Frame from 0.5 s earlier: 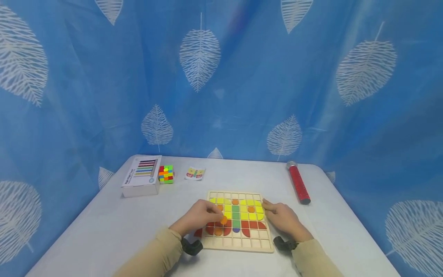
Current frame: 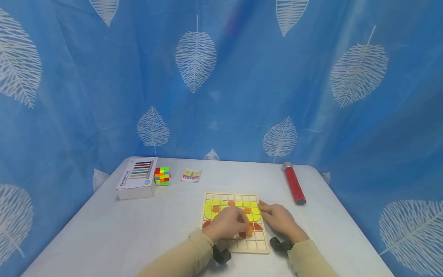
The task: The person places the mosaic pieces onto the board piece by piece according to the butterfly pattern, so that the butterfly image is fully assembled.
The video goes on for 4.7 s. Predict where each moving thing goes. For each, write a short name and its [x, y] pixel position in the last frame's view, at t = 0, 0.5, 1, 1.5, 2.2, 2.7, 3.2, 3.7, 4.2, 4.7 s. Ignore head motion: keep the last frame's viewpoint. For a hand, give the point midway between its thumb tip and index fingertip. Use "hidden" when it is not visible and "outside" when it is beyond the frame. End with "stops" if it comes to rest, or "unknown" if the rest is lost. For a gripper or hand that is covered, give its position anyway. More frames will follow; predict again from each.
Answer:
red quarter-circle mosaic piece: [195, 235] [195, 235] [195, 235] [196, 232] [195, 227] [209, 224] [259, 237] [261, 238] [261, 237] [261, 233]
left hand: [250, 231] [252, 235] [204, 222] [198, 236] [198, 230] [210, 226] [259, 238] [261, 236] [263, 242] [262, 237]

